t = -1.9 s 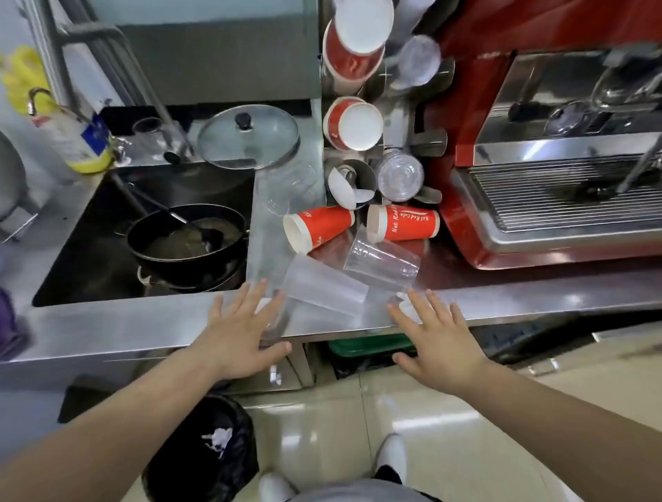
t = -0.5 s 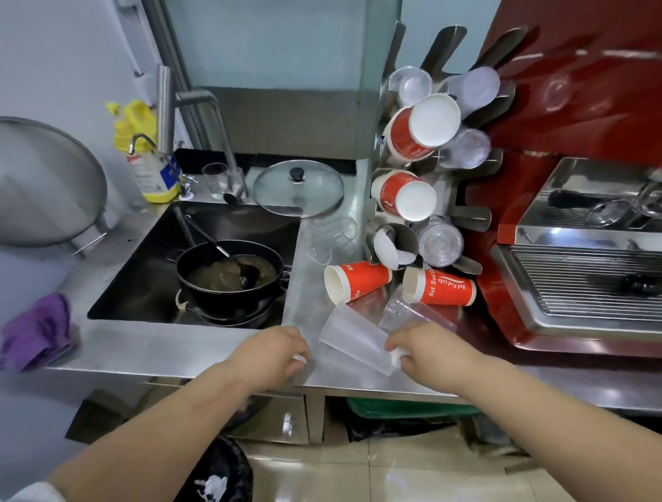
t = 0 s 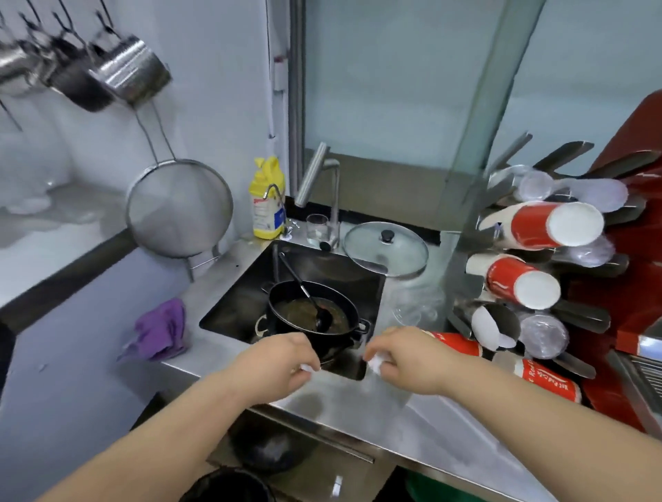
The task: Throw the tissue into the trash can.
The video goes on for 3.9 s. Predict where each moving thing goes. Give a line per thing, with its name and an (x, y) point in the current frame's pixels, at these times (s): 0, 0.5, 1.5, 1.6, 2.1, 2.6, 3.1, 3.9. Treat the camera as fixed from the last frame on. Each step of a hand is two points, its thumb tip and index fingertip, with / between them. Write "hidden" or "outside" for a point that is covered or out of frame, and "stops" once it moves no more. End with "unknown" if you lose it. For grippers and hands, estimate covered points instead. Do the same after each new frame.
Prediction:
crumpled white tissue: (307, 368) (231, 355) (175, 470) (174, 498) outside outside outside hidden
crumpled white tissue: (376, 363) (288, 335) (221, 438) (223, 459) outside outside outside hidden
left hand: (311, 367)/(322, 363) (236, 359)/(246, 352) (179, 471)/(189, 460) (177, 501)/(186, 491) outside outside outside outside
right hand: (379, 361)/(361, 356) (286, 337)/(274, 331) (219, 443)/(210, 438) (222, 463)/(215, 460) outside outside outside outside

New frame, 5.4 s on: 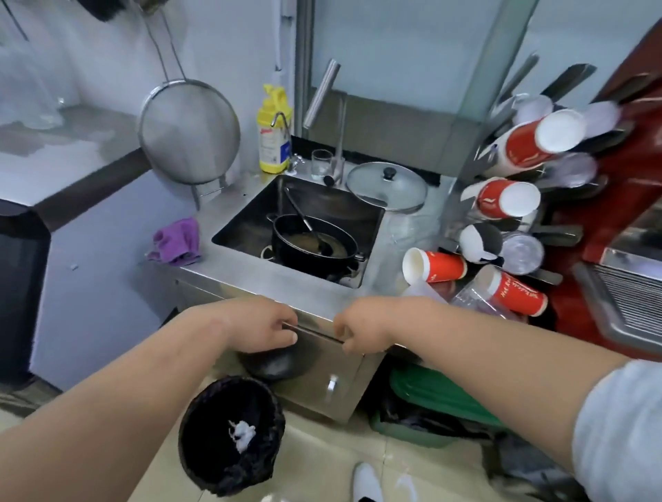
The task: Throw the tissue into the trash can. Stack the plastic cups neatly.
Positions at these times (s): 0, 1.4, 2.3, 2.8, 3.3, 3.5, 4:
frosted plastic cup: (422, 294) (422, 294) (422, 294) (426, 316) (421, 283) (412, 281) (385, 278)
left hand: (297, 336)/(298, 326) (447, 277)/(452, 274) (433, 311)/(455, 298) (404, 326)/(433, 302) (402, 311)/(413, 276) (398, 316)/(407, 282) (378, 309)/(387, 282)
right hand: (343, 345)/(336, 333) (465, 289)/(453, 286) (452, 322)/(455, 305) (435, 342)/(443, 313) (428, 290)/(432, 259) (417, 282)/(420, 255) (381, 286)/(384, 254)

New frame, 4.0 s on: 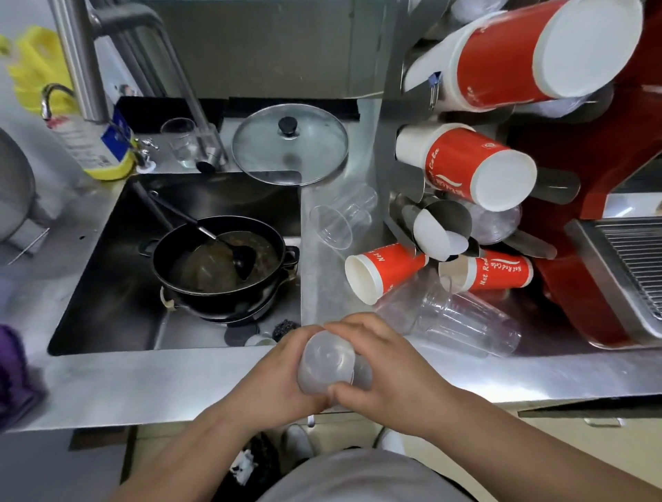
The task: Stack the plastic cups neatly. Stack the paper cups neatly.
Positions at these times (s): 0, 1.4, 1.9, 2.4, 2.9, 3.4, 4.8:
wide clear plastic cup: (468, 321) (468, 321) (468, 321) (490, 328) (502, 344) (530, 357) (440, 366)
left hand: (336, 394)/(336, 340) (265, 344)/(278, 311) (434, 323)/(433, 304) (476, 335)/(495, 301) (491, 356)/(510, 300) (521, 389)/(521, 317) (426, 314)/(421, 262)
right hand: (330, 386)/(318, 323) (371, 362)/(354, 331) (503, 321)/(482, 307) (511, 356)/(521, 299) (528, 375)/(532, 319) (576, 388)/(575, 317) (468, 282)/(454, 270)

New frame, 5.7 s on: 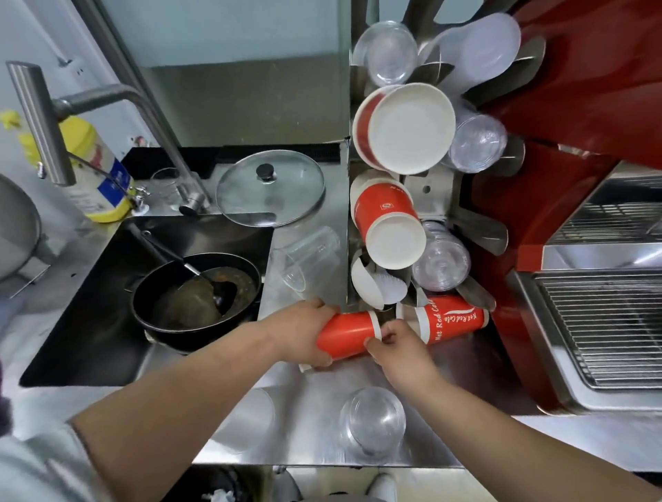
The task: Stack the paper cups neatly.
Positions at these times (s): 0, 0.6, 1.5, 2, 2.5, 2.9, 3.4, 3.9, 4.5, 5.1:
red paper cup: (343, 335) (317, 359) (270, 352) (275, 344) stops
red paper cup: (445, 318) (445, 318) (445, 318) (445, 318) (445, 318) (445, 318) (438, 311) (444, 325) (426, 348) (419, 361)
left hand: (332, 359)/(342, 309) (322, 368)/(336, 314) (259, 365)/(274, 334) (264, 334)/(291, 294) (374, 361)/(403, 327) (420, 363)/(431, 330) (419, 362)/(446, 323) (425, 362)/(445, 340) (418, 373)/(431, 344) (418, 382)/(430, 322)
right hand: (365, 338)/(376, 339) (342, 352)/(339, 352) (277, 348)/(269, 343) (316, 336)/(310, 322) (433, 357)/(425, 338) (447, 374)/(448, 344) (449, 344)/(462, 299) (455, 353)/(460, 314) (445, 365)/(445, 331) (454, 361)/(445, 343)

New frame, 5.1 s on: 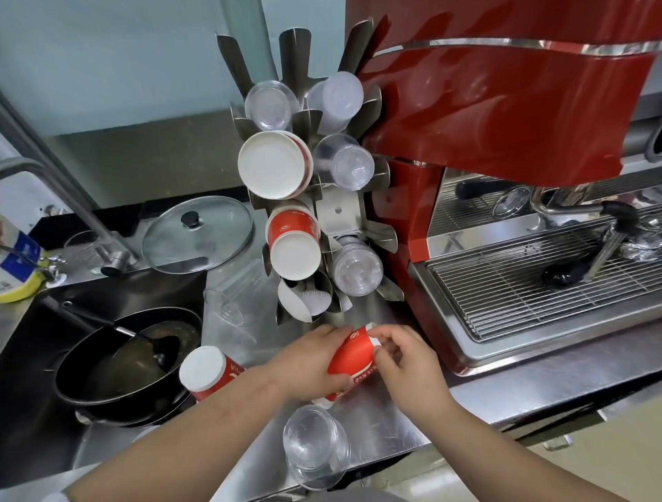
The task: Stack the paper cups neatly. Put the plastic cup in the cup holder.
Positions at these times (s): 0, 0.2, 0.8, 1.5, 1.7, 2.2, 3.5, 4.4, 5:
slim clear plastic cup: (234, 297) (234, 297) (234, 297) (234, 297) (234, 297) (234, 297) (221, 273) (218, 302) (222, 301)
left hand: (353, 378)/(356, 322) (356, 365)/(362, 319) (358, 366)/(360, 325) (318, 373)/(327, 351) (271, 362)/(265, 361) (157, 290)/(167, 280) (218, 286)/(221, 276) (212, 320)/(206, 287) (193, 346)/(195, 345)
right hand: (378, 350)/(365, 335) (370, 354)/(357, 346) (366, 363)/(353, 353) (351, 346)/(341, 329) (316, 343)/(304, 324) (162, 311)/(169, 303) (215, 285)/(232, 277) (225, 313)/(233, 290) (228, 315)/(239, 321)

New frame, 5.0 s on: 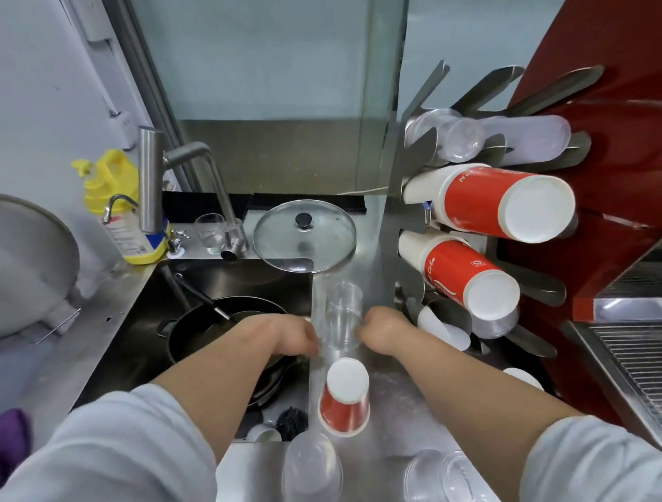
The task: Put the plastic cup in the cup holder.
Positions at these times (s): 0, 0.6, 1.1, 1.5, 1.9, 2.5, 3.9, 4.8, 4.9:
red paper cup: (344, 396) (344, 396) (345, 397) (348, 394) (350, 392) (425, 391) (556, 406) (556, 433) (556, 433)
left hand: (317, 351)/(312, 349) (332, 349)/(342, 335) (341, 393)/(342, 349) (346, 394)/(353, 358) (344, 408)/(358, 361) (437, 430)/(444, 340) (543, 402)/(593, 368) (494, 437)/(505, 399) (483, 456)/(492, 411)
right hand: (357, 330)/(366, 337) (356, 337)/(356, 344) (367, 398)/(354, 362) (359, 400)/(345, 367) (356, 405)/(349, 366) (454, 433)/(463, 352) (563, 421)/(574, 363) (565, 437)/(553, 398) (566, 449)/(551, 418)

